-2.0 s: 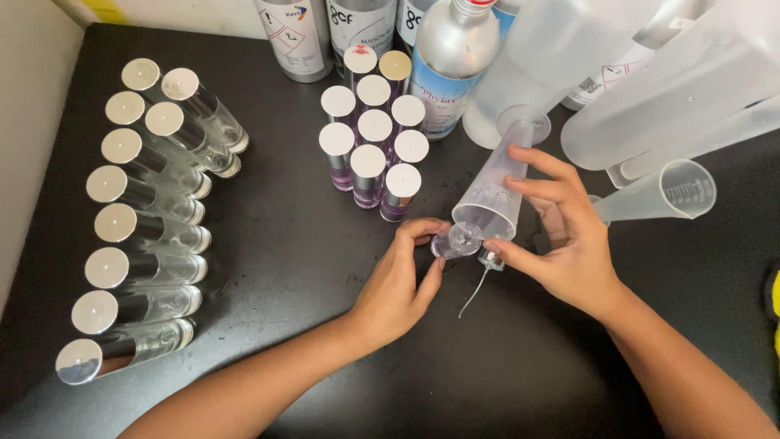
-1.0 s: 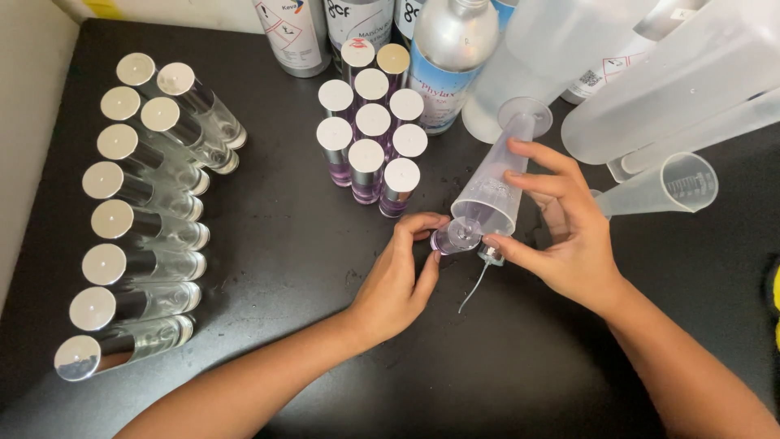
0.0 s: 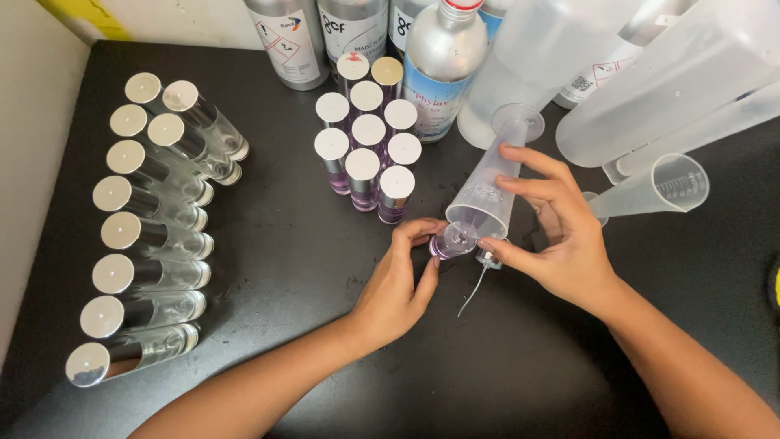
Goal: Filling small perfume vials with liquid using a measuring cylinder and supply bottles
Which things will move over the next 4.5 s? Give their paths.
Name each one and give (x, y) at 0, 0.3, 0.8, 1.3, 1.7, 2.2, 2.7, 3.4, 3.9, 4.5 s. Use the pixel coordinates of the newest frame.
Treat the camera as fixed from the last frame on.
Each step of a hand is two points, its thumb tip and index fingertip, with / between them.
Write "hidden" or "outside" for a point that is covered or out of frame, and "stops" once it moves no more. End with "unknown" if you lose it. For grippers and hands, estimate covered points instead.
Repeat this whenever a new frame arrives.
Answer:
right hand: (486, 243)/(501, 186) (485, 243)/(501, 186) (484, 243)/(501, 185) (484, 243)/(500, 188) (485, 246)/(501, 189) (484, 243)/(500, 188) (484, 248)/(496, 192) (487, 242)/(500, 186) (486, 245)/(498, 185) (486, 212)/(499, 156)

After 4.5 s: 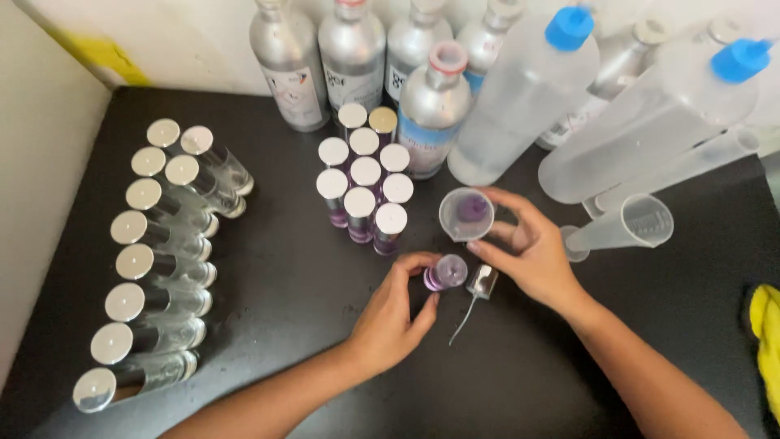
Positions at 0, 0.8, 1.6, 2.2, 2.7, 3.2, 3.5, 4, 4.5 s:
clear conical measuring cylinder: (468, 213) (468, 231) (490, 235) (484, 224) (479, 221) stops
right hand: (473, 246)/(483, 195) (453, 261)/(461, 224) (482, 256)/(487, 202) (502, 261)/(496, 203) (490, 263)/(492, 204) (482, 268)/(487, 205) stops

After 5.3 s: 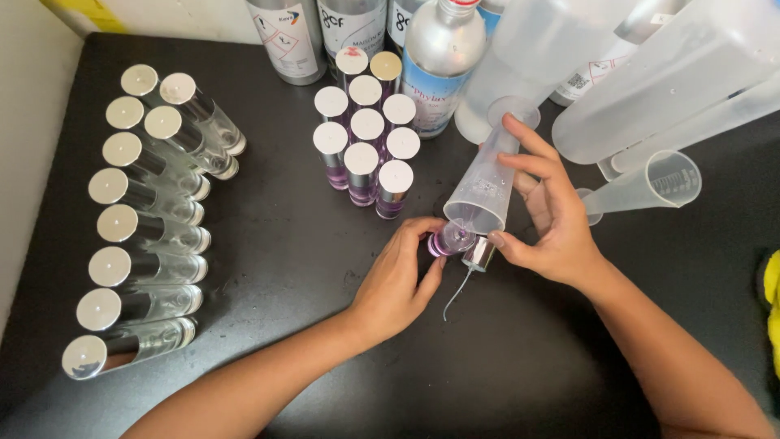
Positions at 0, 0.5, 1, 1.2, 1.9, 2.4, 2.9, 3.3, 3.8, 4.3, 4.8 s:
left hand: (441, 259)/(441, 225) (441, 259)/(440, 228) (442, 260)/(441, 226) (440, 259)/(440, 225) (442, 260)/(442, 225) (442, 261)/(441, 226) (441, 261)/(440, 226) (442, 260)/(434, 221) (441, 261)/(422, 220) (441, 260)/(427, 218) (442, 261)/(428, 218)

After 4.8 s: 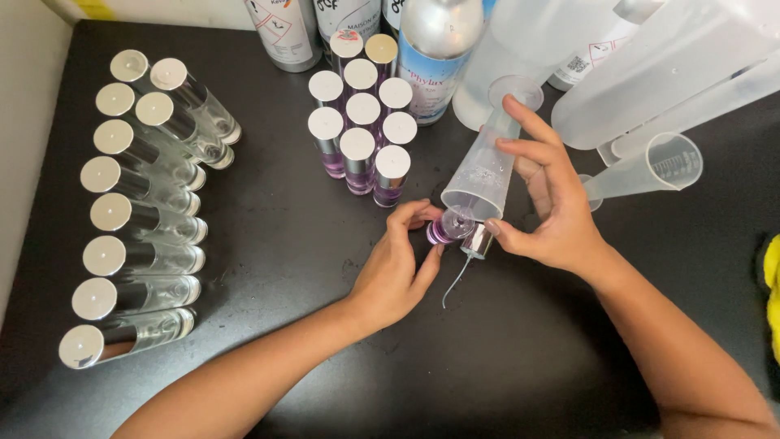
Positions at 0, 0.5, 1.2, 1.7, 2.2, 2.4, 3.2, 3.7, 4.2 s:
clear conical measuring cylinder: (490, 154) (490, 152) (493, 153) (497, 164) (503, 156) (508, 146) (479, 142) stops
spray pump with dip tube: (472, 254) (472, 254) (472, 254) (472, 254) (472, 254) (472, 254) (472, 254) (517, 208) (521, 186)
shiny silver vial cap: (479, 239) (479, 239) (479, 239) (479, 239) (479, 239) (479, 239) (479, 239) (526, 191) (547, 173)
right hand: (488, 218)/(500, 148) (487, 218)/(500, 147) (481, 223)/(500, 153) (477, 233)/(500, 172) (481, 228)/(508, 162) (529, 193)/(525, 115) (485, 208)/(495, 184) (523, 176)/(517, 168) (558, 176)/(566, 151)

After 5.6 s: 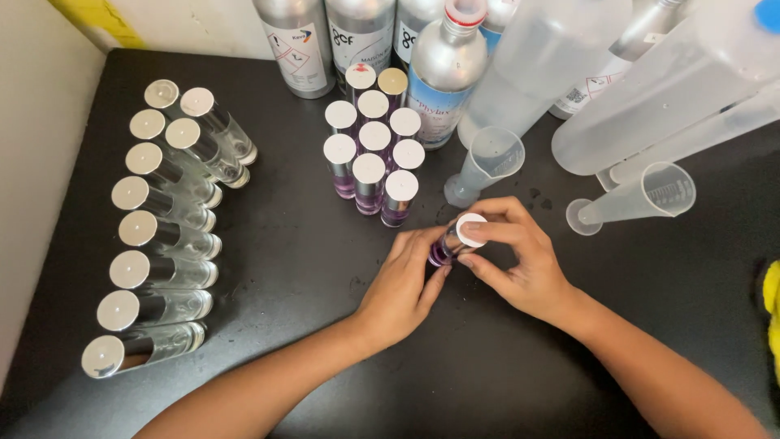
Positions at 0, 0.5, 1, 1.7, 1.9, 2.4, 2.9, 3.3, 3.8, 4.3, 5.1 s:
shiny silver vial cap: (467, 232) (465, 233) (461, 240) (466, 241) (465, 242) (468, 246) (470, 247) (468, 250) (470, 249) (487, 255) (486, 243)
left hand: (446, 268)/(447, 230) (446, 268)/(448, 229) (449, 271)/(449, 234) (449, 270)/(450, 231) (448, 270)/(450, 231) (449, 273)/(452, 235) (451, 275)/(452, 238) (451, 276)/(452, 239) (453, 275)/(454, 238) (451, 278)/(456, 244) (456, 273)/(446, 240)
right hand: (466, 253)/(465, 223) (464, 252)/(460, 226) (468, 257)/(456, 234) (461, 261)/(477, 247) (479, 258)/(475, 247) (477, 259)/(463, 247) (482, 261)/(466, 242) (478, 271)/(473, 249) (470, 274)/(488, 203) (459, 275)/(477, 238) (474, 266)/(478, 214)

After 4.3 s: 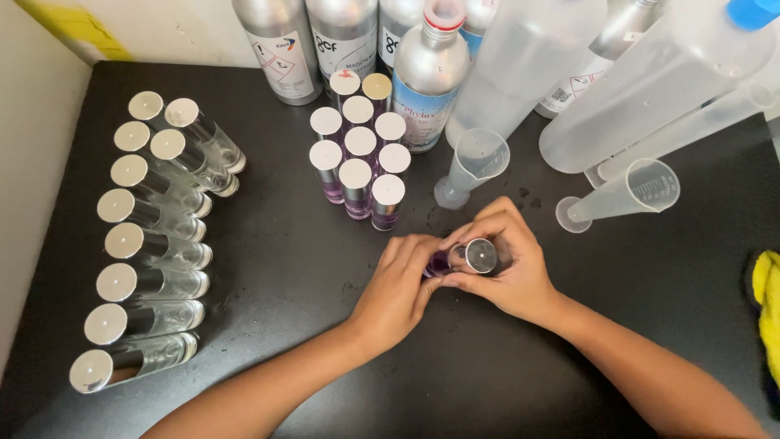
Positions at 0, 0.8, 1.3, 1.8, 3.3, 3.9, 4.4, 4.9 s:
purple glass perfume vial: (442, 262) (436, 255) (440, 256) (445, 256) (450, 254) (471, 245) (539, 184) (539, 189)
spray pump with dip tube: hidden (444, 240) (462, 227) (456, 222) (467, 222) (509, 218) (524, 148) (522, 159)
shiny silver vial cap: (475, 256) (476, 244) (481, 240) stops
left hand: (442, 280)/(446, 246) (446, 275)/(435, 242) (450, 280)/(442, 237) (437, 277)/(427, 246) (439, 274)/(453, 239) (438, 270)/(456, 241) (442, 274)/(456, 248) (442, 277)/(457, 254)
right hand: (449, 277)/(466, 239) (465, 267)/(467, 215) (459, 264)/(455, 216) (456, 264)/(447, 226) (460, 261)/(467, 235) (473, 260)/(466, 217) (520, 194)/(542, 124) (519, 195)/(511, 142)

